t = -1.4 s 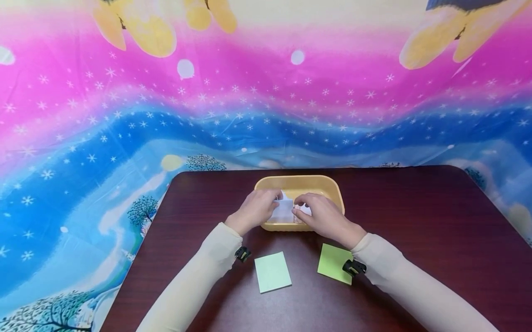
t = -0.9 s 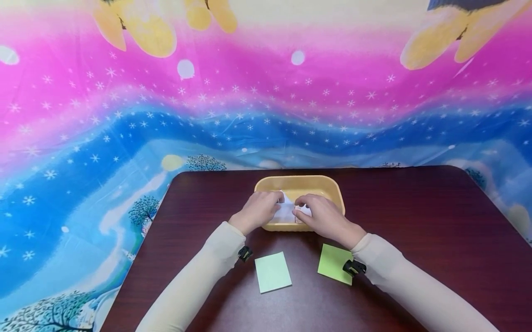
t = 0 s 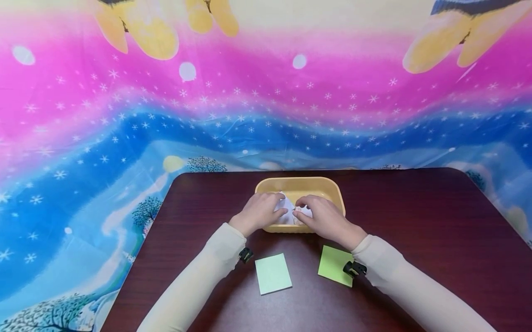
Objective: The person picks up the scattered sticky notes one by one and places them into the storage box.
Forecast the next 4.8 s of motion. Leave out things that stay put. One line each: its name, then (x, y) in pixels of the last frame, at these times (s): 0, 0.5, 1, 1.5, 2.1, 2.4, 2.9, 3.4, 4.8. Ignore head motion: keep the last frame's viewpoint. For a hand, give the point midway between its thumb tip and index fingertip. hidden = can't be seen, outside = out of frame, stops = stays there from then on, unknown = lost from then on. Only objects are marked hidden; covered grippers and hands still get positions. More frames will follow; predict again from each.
left hand: (288, 204) (289, 203) (289, 206) (290, 209) (293, 213) (294, 215) (299, 220) (301, 222) (313, 234)

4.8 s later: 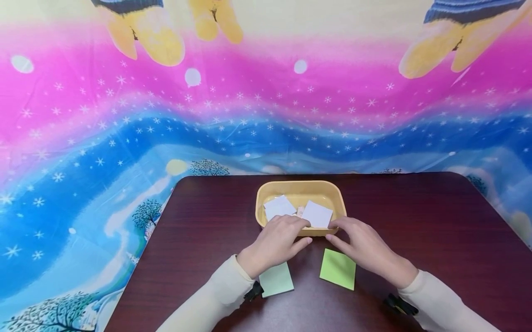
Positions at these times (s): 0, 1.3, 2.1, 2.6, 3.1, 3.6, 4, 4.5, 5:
lime green sticky note pad: (338, 269) (338, 269) (338, 269) (337, 270) (338, 272) (339, 273) (341, 270) (346, 262) (351, 259)
left hand: (314, 234) (324, 252) (324, 256) (324, 257) (324, 257) (323, 257) (325, 257) (326, 257) (329, 256)
right hand: (331, 235) (338, 247) (338, 262) (338, 267) (340, 268) (340, 267) (341, 259) (344, 250) (348, 247)

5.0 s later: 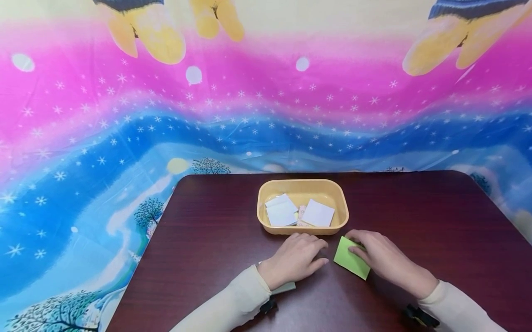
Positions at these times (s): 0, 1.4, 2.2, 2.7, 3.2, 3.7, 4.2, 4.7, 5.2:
lime green sticky note pad: (353, 258) (362, 252) (365, 247) (365, 243) (366, 240) (365, 239) (363, 235) (358, 230) (355, 225)
left hand: (331, 255) (337, 249) (341, 245) (340, 241) (339, 237) (338, 233) (335, 229) (330, 226) (328, 221)
right hand: (350, 246) (358, 239) (361, 235) (362, 231) (362, 229) (362, 226) (360, 224) (356, 219) (352, 215)

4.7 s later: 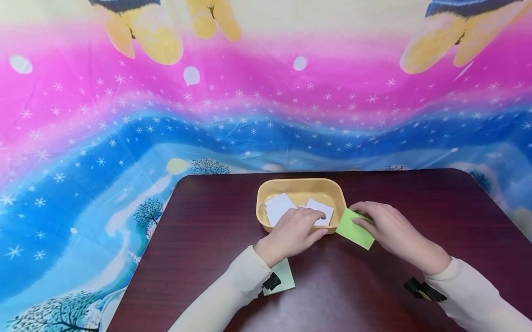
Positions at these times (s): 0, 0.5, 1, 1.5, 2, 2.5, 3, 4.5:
lime green sticky note pad: (357, 229) (353, 224) (349, 220) (342, 215) (337, 210) (331, 206) (329, 204) (320, 211)
left hand: (329, 225) (327, 220) (324, 218) (320, 214) (318, 212) (314, 210) (311, 209) (304, 209)
right hand: (354, 218) (350, 214) (347, 209) (342, 203) (336, 199) (332, 195) (329, 193) (319, 203)

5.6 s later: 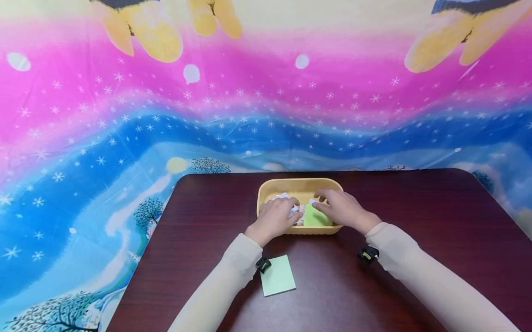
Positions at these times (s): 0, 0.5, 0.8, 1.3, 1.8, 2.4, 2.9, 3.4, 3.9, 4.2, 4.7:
left hand: (303, 210) (303, 209) (302, 209) (302, 211) (302, 211) (300, 214) (297, 217) (293, 222) (293, 226) (293, 232) (291, 240)
right hand: (317, 202) (313, 205) (310, 208) (310, 210) (308, 212) (307, 218) (308, 223) (307, 229) (307, 236) (306, 239) (305, 246)

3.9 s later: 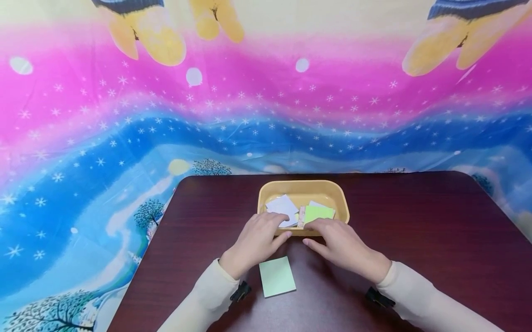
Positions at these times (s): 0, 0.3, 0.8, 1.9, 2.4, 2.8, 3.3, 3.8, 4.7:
left hand: (293, 228) (292, 233) (291, 242) (290, 268) (286, 276) (286, 276) (284, 265) stops
right hand: (307, 237) (305, 240) (305, 247) (304, 256) stops

